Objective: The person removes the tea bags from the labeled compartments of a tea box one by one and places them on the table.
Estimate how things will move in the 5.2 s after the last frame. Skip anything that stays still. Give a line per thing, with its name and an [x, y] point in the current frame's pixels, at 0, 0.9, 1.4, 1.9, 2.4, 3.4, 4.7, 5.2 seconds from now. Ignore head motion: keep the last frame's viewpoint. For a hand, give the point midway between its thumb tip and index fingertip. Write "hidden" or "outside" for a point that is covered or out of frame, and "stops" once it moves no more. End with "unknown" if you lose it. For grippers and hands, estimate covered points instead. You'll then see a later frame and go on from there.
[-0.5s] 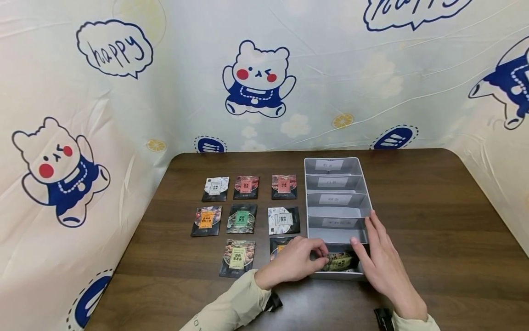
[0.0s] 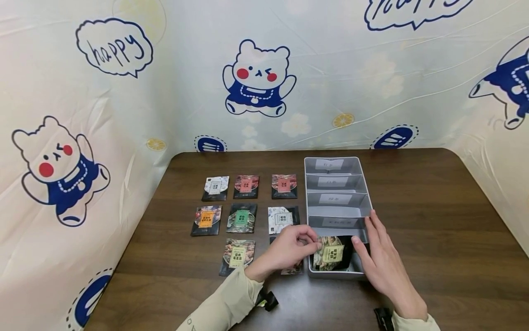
black tea bag with pale yellow-green label: [332, 254] [320, 249] [312, 243] [298, 242] [266, 239] [209, 248] [192, 253] [197, 256]
left hand: [313, 247] [299, 240] [291, 238] [275, 237] [244, 236] [186, 243] [171, 251] [177, 249]

